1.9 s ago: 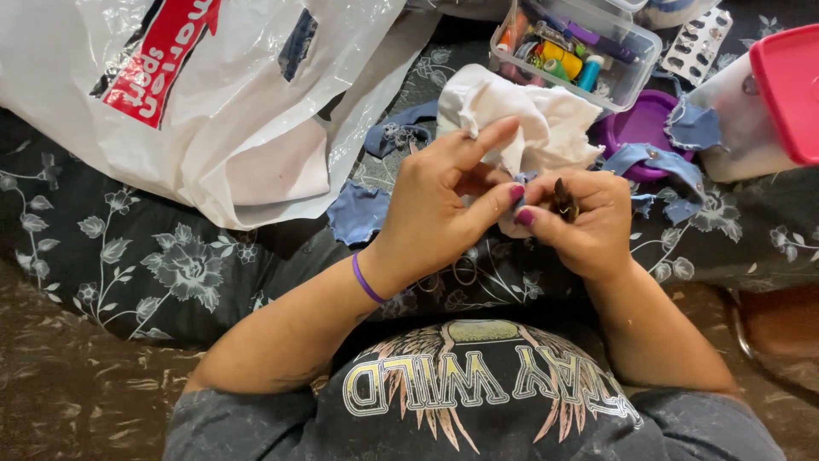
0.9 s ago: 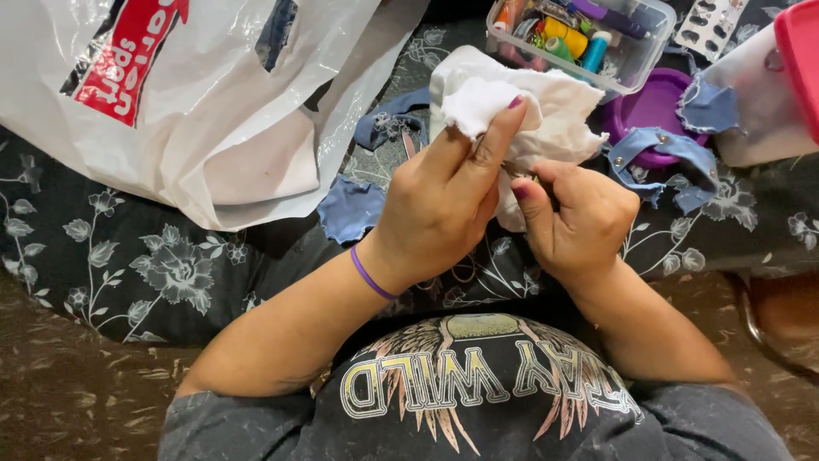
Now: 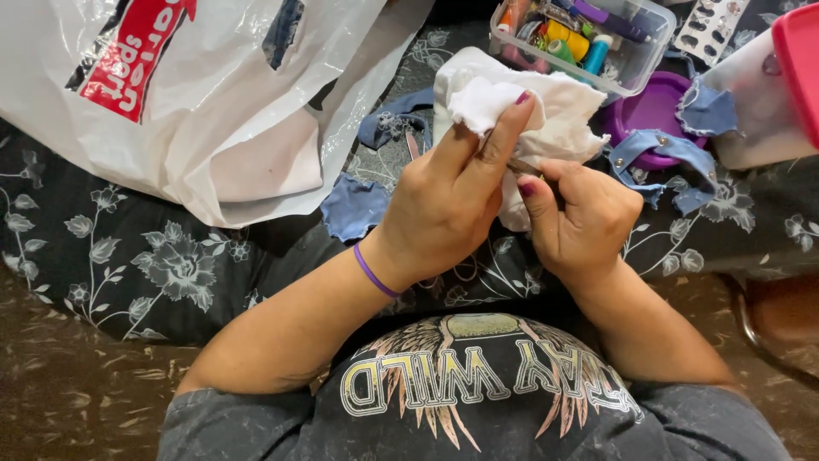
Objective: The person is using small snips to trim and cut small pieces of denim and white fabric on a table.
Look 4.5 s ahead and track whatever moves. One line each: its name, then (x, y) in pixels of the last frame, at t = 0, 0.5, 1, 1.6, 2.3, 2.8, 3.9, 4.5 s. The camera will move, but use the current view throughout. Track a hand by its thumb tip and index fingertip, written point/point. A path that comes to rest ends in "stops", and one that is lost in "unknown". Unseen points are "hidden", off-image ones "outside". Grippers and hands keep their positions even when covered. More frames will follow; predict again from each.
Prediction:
small yellow-handled thread snips: (527, 170) (529, 170) (531, 170) (534, 170) (535, 169) (557, 190) (520, 170) (530, 179)
left hand: (495, 158)/(523, 112) (494, 161)/(531, 117) (499, 162)/(531, 114) (506, 166)/(534, 119) (493, 174)/(528, 113) (507, 185)/(504, 76) (489, 156)/(495, 82) (499, 153)/(505, 92)
right hand: (530, 181)/(533, 169) (529, 177)/(528, 174) (533, 178)/(529, 172) (535, 177)/(531, 171) (541, 174)/(535, 174) (520, 184)/(526, 193) (520, 183)/(525, 176) (518, 184)/(535, 175)

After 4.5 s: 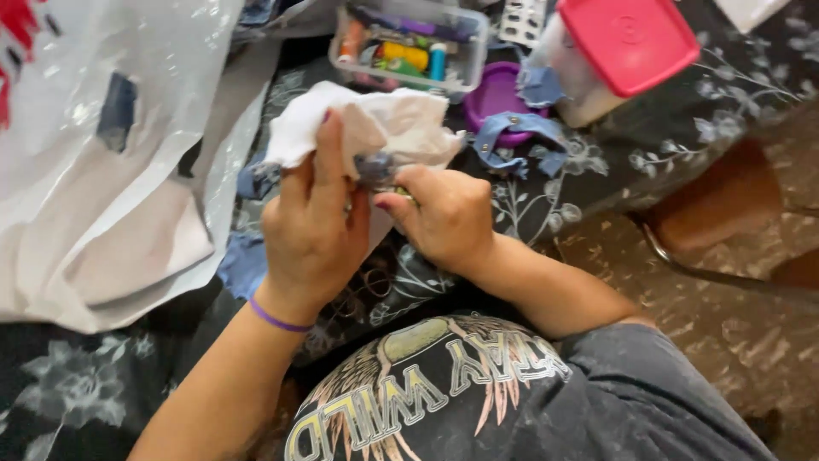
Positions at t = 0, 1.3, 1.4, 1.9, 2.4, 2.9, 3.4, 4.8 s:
small yellow-handled thread snips: (393, 191) (394, 188) (394, 189) (393, 186) (390, 186) (393, 186) (401, 181) (416, 183)
left hand: (356, 176)/(330, 125) (351, 176)/(333, 123) (349, 176)/(335, 124) (345, 178)/(347, 133) (343, 176)/(334, 125) (352, 176)/(355, 134) (352, 176)/(348, 129) (372, 176)/(327, 103)
right hand: (380, 200)/(399, 186) (382, 194)/(398, 184) (382, 194)/(399, 184) (381, 191)/(397, 188) (386, 195)/(403, 189) (383, 190)/(399, 189) (393, 187)/(407, 182) (389, 186)/(389, 184)

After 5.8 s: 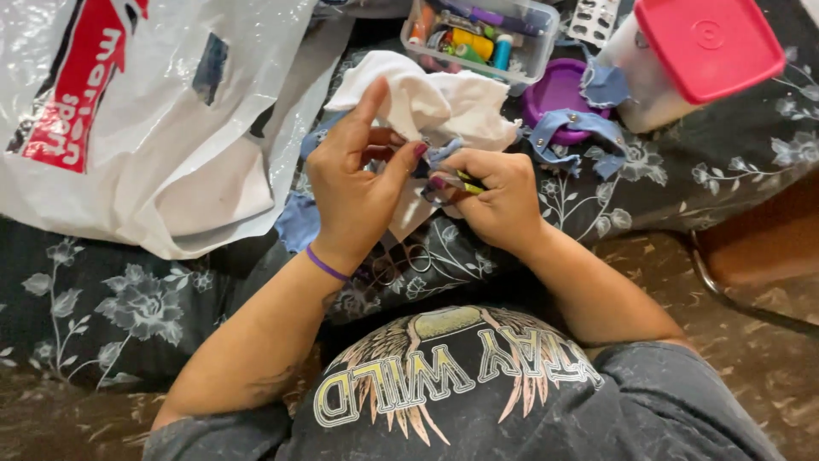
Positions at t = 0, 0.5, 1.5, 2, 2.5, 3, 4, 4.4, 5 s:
small yellow-handled thread snips: (461, 182) (455, 195) (477, 183) (475, 163) (456, 168) (463, 167) (499, 157) (514, 143) (515, 136)
left hand: (418, 141)/(379, 81) (407, 136)/(374, 85) (447, 166)/(441, 197) (432, 152)/(428, 167) (434, 159)/(433, 153) (432, 159)/(431, 149) (449, 171)/(443, 180) (456, 178)/(452, 202) (457, 189)/(440, 214)
right hand: (445, 182)/(441, 182) (433, 192)/(439, 194) (448, 179)/(450, 181) (454, 176)/(446, 175) (447, 178)/(455, 176) (453, 174)/(465, 163) (453, 164)/(460, 143) (479, 141)/(480, 142) (481, 131)/(484, 137)

